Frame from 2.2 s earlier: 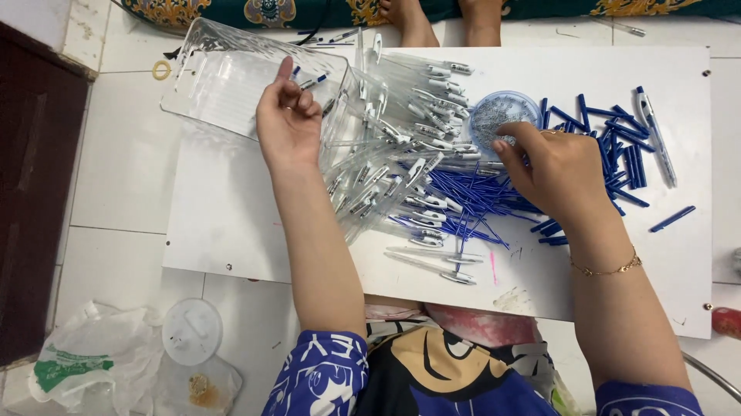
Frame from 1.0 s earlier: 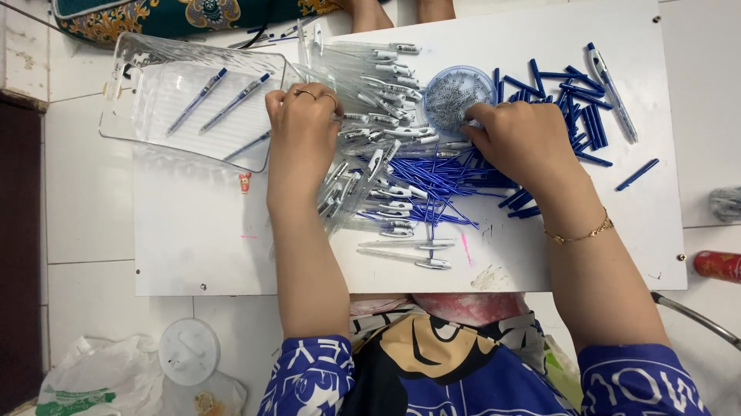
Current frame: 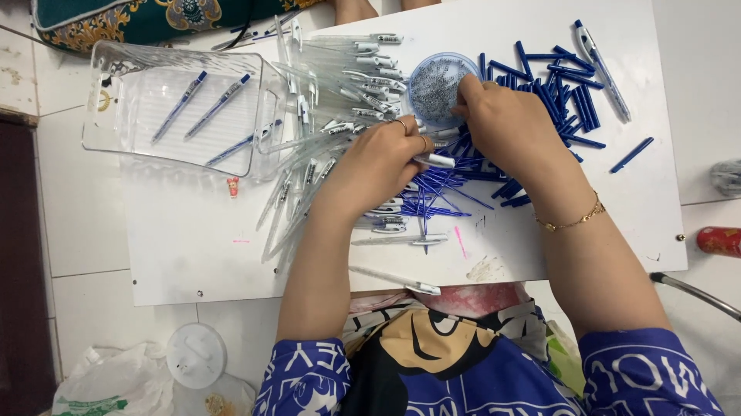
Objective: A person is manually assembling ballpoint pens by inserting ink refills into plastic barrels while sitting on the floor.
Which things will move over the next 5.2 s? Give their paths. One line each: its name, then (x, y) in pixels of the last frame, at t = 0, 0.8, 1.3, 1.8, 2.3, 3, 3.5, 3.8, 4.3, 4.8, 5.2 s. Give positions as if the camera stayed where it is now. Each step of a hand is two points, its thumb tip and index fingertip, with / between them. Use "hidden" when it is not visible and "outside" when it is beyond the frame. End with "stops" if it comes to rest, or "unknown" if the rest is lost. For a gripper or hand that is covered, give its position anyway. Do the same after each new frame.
clear pen barrel with white clip: (419, 157) (392, 129) (372, 106) (372, 108) (373, 112) (371, 112) (375, 112) (391, 116) (418, 124) (420, 109) (414, 131)
thin blue ink refill: hidden hidden (397, 102) (406, 107) (410, 110) (410, 109) (412, 111) (428, 117) (515, 50) (514, 55) (488, 94)
left hand: (418, 163)/(430, 147) (407, 131)/(412, 107) (390, 110)/(382, 93) (396, 112)/(385, 96) (400, 115)/(388, 98) (397, 114)/(385, 99) (401, 117)/(387, 101) (418, 121)/(413, 110) (427, 127)/(434, 115) (426, 115)/(431, 104) (446, 125)/(438, 120)
right hand: (461, 101)/(473, 101) (466, 106)/(475, 104) (463, 116)/(469, 108) (451, 115)/(450, 108) (448, 118)/(444, 109) (447, 119)/(444, 107) (447, 119)/(443, 109) (445, 123)/(443, 113) (478, 70)/(483, 57) (470, 81)/(472, 69) (447, 126)/(449, 116)

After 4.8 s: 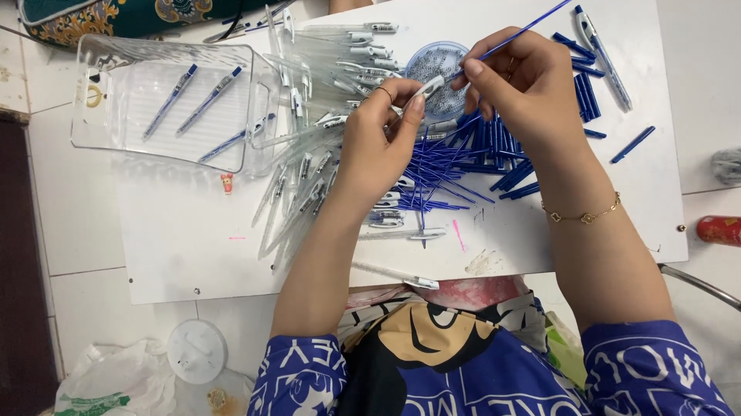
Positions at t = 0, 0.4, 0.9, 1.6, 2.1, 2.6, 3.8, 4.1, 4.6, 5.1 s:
clear pen barrel with white clip: (415, 98) (409, 121) (402, 124) (387, 115) (386, 112) (382, 109) (385, 109) (382, 105) (399, 126) (392, 134)
thin blue ink refill: (512, 38) (485, 80) (470, 73) (438, 46) (461, 92) (449, 76) (447, 78) (437, 79) (429, 109) hidden
dark blue plastic pen tube: hidden hidden hidden (528, 73) (521, 45) (520, 39) (509, 43) (484, 58) (462, 86) (425, 121)
left hand: (421, 104)/(426, 93) (442, 114)/(434, 109) (424, 110)/(424, 110) (408, 101)/(409, 95) (404, 108)/(414, 100) (397, 103)/(403, 96) (404, 104)/(412, 98) (399, 100)/(406, 94) (431, 132)/(431, 116) (425, 136)/(417, 118)
right hand: (466, 68)/(467, 55) (443, 115)/(444, 105) (468, 125)/(458, 82) (522, 79)/(519, 61) (533, 20)/(532, 22) (547, 13)/(537, 17) (526, 24)/(531, 26) (506, 35)/(518, 44) (478, 62)/(492, 65) (441, 114)/(456, 110)

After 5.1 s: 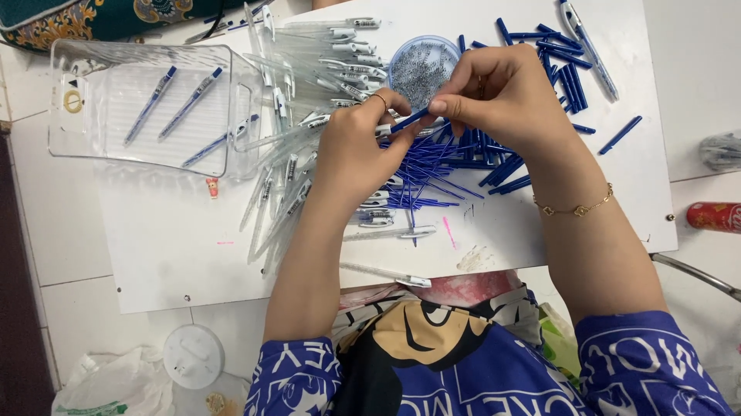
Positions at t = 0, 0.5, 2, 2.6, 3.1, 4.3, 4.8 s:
clear pen barrel with white clip: (380, 132) (387, 137) (198, 113) stops
left hand: (414, 133)/(405, 115) (427, 133)/(415, 130) (223, 78)/(227, 114) (350, 96)/(345, 94) (402, 125)/(400, 131) (309, 65)/(310, 59) (325, 72)/(322, 57)
right hand: (429, 110)/(444, 105) (428, 123)/(442, 117) (466, 70)/(459, 64) (443, 89)/(439, 80) (446, 81)/(446, 80) (413, 108)/(408, 102) (411, 111)/(407, 102)

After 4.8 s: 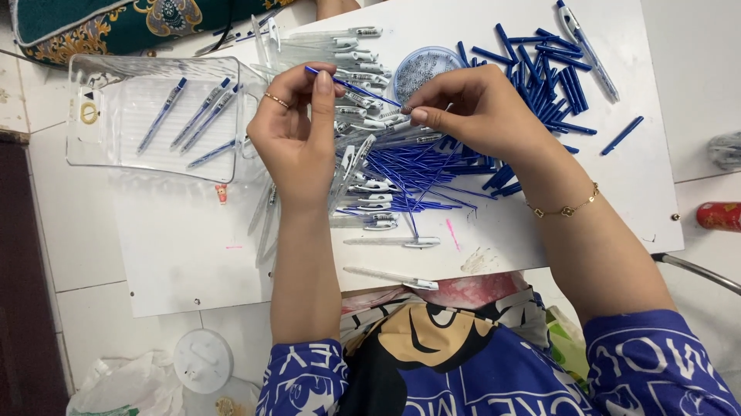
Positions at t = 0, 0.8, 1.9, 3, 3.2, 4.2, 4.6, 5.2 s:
thin blue ink refill: (353, 88) (381, 90) (469, 25) (490, 43) (476, 47) (459, 85) (444, 80) (445, 79)
clear pen barrel with white clip: hidden hidden (404, 134) (397, 106) (399, 106) (385, 115) stops
left hand: (330, 82)/(328, 69) (372, 87)/(378, 84) (438, 139)/(435, 105) (407, 113)/(404, 94) (406, 114)/(404, 95) (412, 104)/(401, 104) (406, 100)/(389, 103) (405, 98)/(387, 101)
right hand: (413, 119)/(410, 111) (414, 122)/(415, 116) (456, 68)/(457, 55) (448, 65)/(449, 65) (430, 84)/(432, 80) (446, 115)/(409, 105) (502, 53)/(496, 42) (505, 72)/(510, 62)

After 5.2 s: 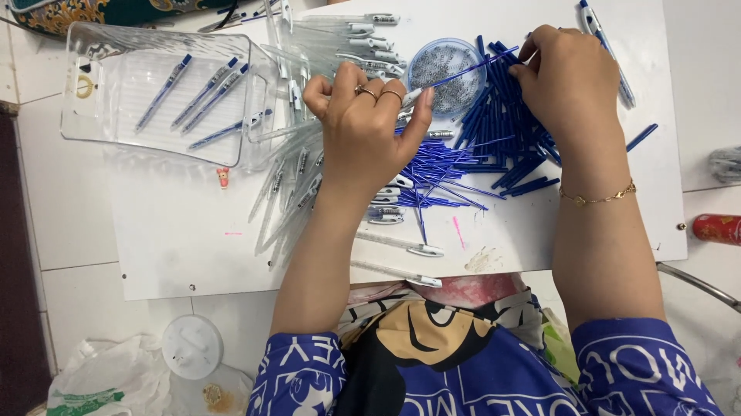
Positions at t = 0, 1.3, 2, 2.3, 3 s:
thin blue ink refill: (470, 68) (441, 43) (447, 47) (449, 48) (437, 77)
clear pen barrel with white clip: (399, 103) (377, 92) (382, 94) (384, 94) (391, 98)
dark blue plastic pen tube: (529, 55) (512, 17) (504, 26) (519, 17) (473, 61)
left hand: (427, 86)/(406, 89) (402, 73)/(381, 79) (404, 76)/(390, 83) (406, 76)/(389, 83) (415, 84)/(397, 91)
right hand: (524, 66)/(531, 55) (520, 21)/(520, 8) (513, 26)/(509, 17) (522, 16)/(524, 7) (488, 59)/(481, 51)

